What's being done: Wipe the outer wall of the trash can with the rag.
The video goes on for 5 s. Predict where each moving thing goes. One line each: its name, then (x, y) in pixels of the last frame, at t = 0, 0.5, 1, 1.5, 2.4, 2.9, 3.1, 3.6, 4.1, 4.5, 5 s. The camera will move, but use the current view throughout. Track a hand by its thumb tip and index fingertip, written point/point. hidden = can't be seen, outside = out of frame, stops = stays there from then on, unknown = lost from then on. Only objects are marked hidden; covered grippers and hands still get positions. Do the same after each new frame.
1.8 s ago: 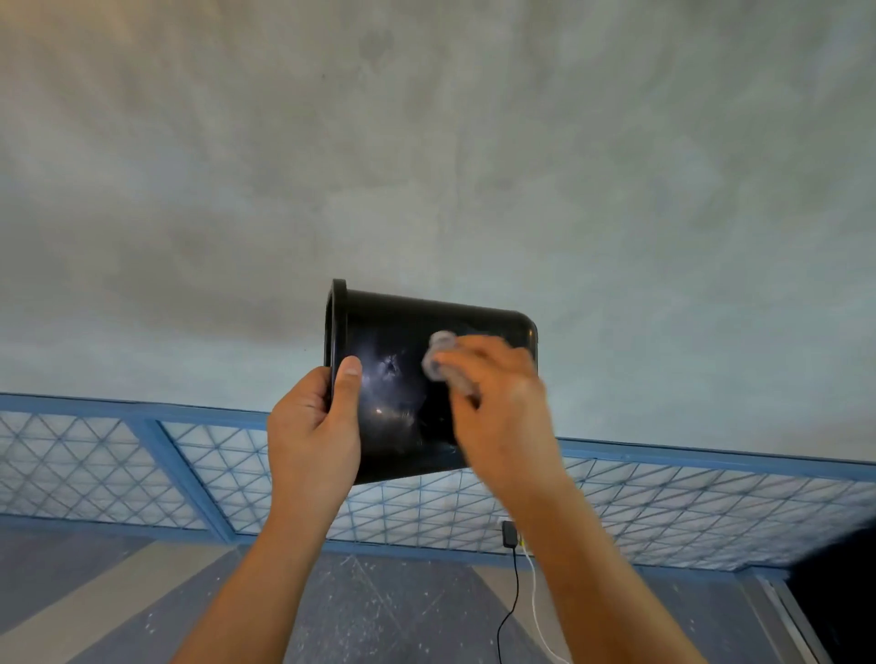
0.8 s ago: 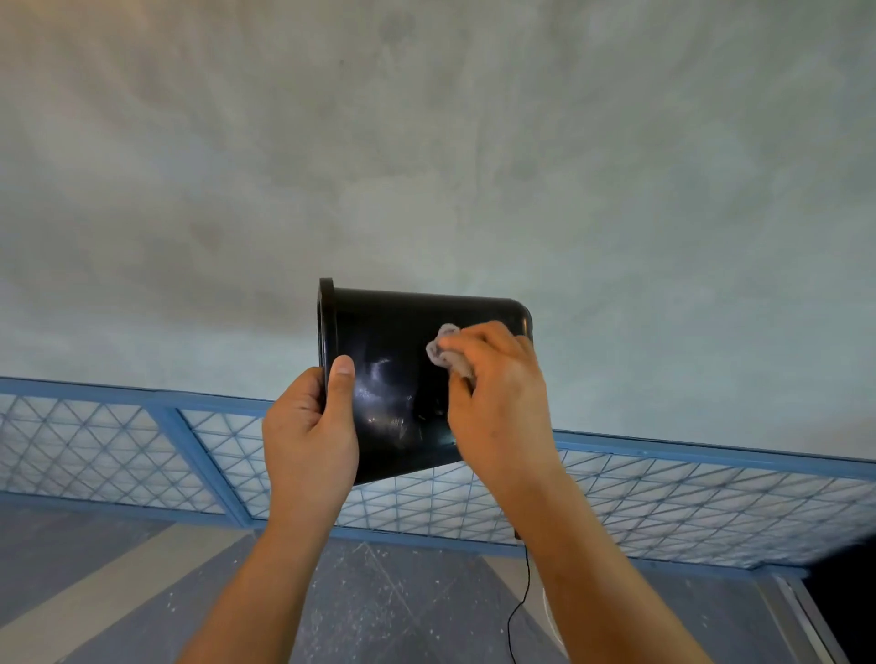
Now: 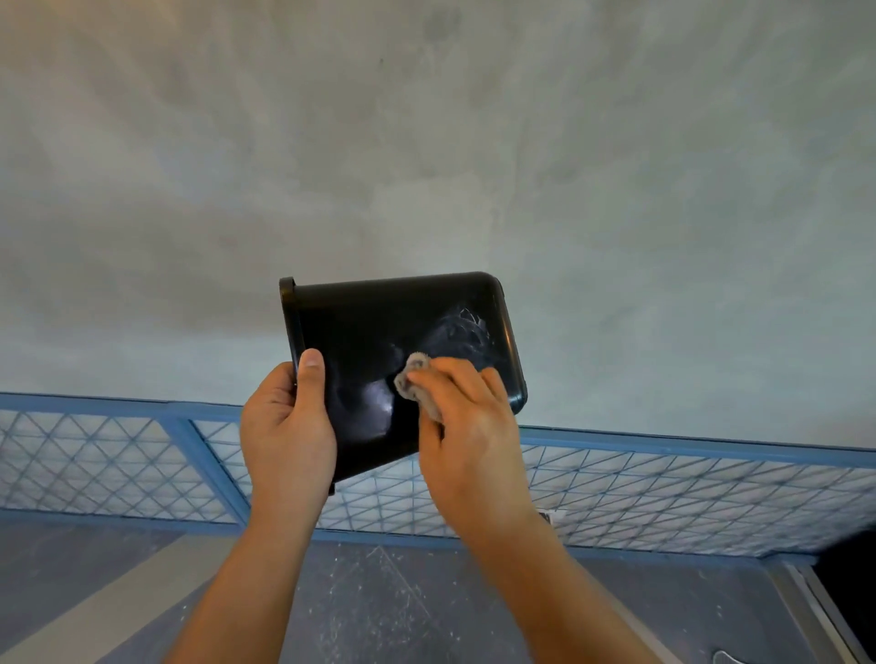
black plastic trash can: (404, 367) (337, 354) (318, 352) (358, 349) (490, 352) (505, 353) (522, 355) (548, 345) (542, 341) (534, 337) (535, 348)
light grey rag: (416, 381) (262, 377) (251, 407) (329, 432) (446, 427) (509, 420) (540, 383) (541, 401) (558, 398) (560, 392) (594, 370)
left hand: (308, 349)/(333, 391) (235, 336)/(262, 379) (214, 338)/(245, 370) (260, 338)/(284, 366) (407, 348)/(424, 384) (422, 353)/(438, 385) (445, 350)/(460, 384) (470, 336)/(481, 374) (459, 331)/(471, 367) (451, 334)/(469, 366) (452, 343)/(469, 369)
right hand: (432, 400)/(420, 373) (288, 389)/(261, 373) (282, 420)/(249, 402) (356, 442)/(326, 427) (470, 451)/(445, 443) (528, 427)/(509, 415) (553, 395)/(542, 374) (558, 417)/(542, 397) (575, 414)/(560, 396) (575, 413)/(561, 390) (600, 392)/(590, 373)

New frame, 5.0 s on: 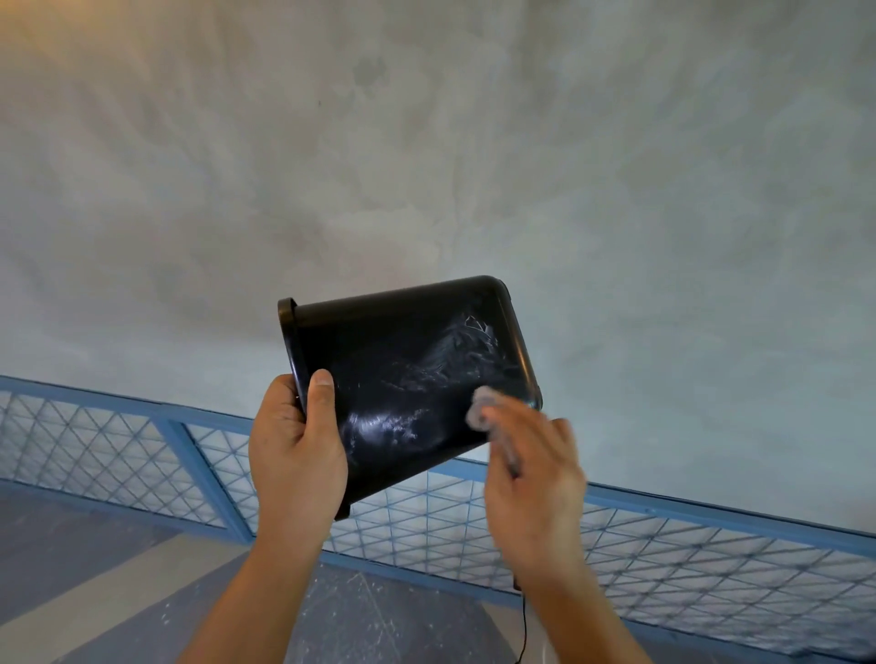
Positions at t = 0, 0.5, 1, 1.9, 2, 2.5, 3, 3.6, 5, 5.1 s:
black plastic trash can: (411, 383) (406, 390) (408, 394) (428, 396) (419, 391) (406, 387) (418, 396) (426, 394) (409, 407) (435, 406)
light grey rag: (485, 412) (503, 390) (504, 387) (440, 395) (443, 423) (431, 438) (419, 444) (455, 365) (464, 338) (373, 356)
left hand: (316, 372)/(335, 399) (309, 377)/(326, 404) (310, 381)/(329, 405) (331, 390)/(352, 412) (329, 387)/(350, 406) (323, 384)/(339, 405) (341, 385)/(353, 402) (347, 388)/(357, 405) (332, 378)/(344, 411) (346, 375)/(358, 409)
right hand: (492, 437)/(476, 415) (508, 405)/(500, 384) (509, 405)/(498, 380) (443, 414)/(436, 396) (443, 443)/(433, 425) (440, 451)/(425, 438) (429, 458)/(415, 444) (464, 379)/(449, 368) (473, 359)/(461, 324) (378, 393)/(358, 349)

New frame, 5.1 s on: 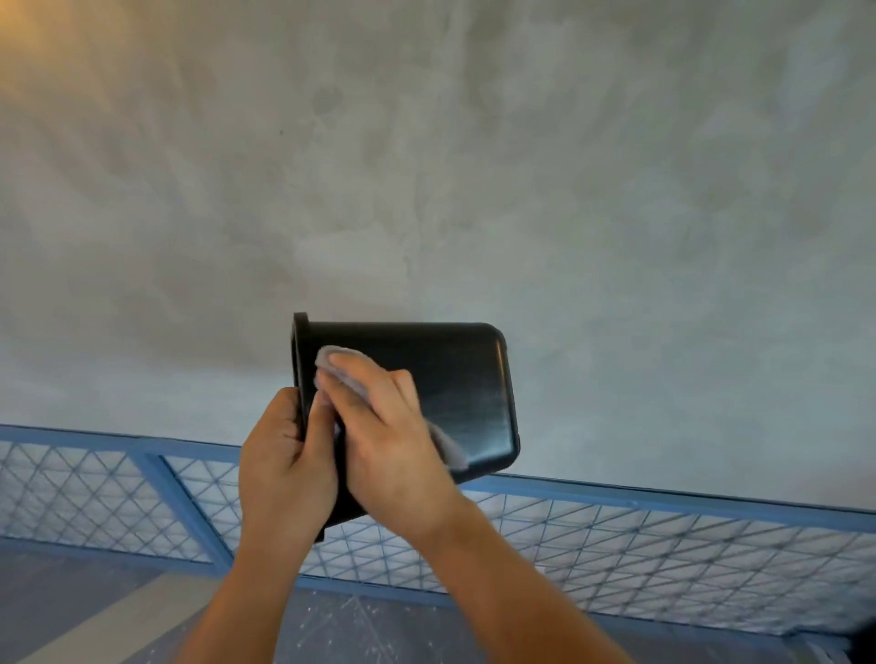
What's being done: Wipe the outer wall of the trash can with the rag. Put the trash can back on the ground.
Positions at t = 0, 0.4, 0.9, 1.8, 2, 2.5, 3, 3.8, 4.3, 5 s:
black plastic trash can: (405, 413) (315, 420) (357, 414) (352, 384) (361, 382) (362, 380) (368, 404) (404, 453) (392, 475) (371, 586)
light grey rag: (342, 370) (530, 350) (480, 376) (491, 386) (471, 390) (477, 413) (503, 415) (409, 366) (495, 518) (435, 644)
left hand: (317, 390)/(331, 421) (195, 391)/(225, 429) (231, 386)/(264, 415) (230, 367)/(263, 390) (245, 365)/(279, 388) (254, 372)/(285, 390) (267, 375)/(294, 396) (413, 413)/(395, 403) (415, 494)/(390, 485) (315, 598)/(320, 586)
right hand: (349, 405)/(327, 364) (536, 343)/(530, 316) (474, 366)/(469, 353) (487, 378)/(480, 367) (465, 388)/(459, 368) (474, 401)/(463, 386) (496, 394)/(484, 382) (430, 393)/(406, 373) (458, 465)/(465, 483) (428, 577)/(430, 605)

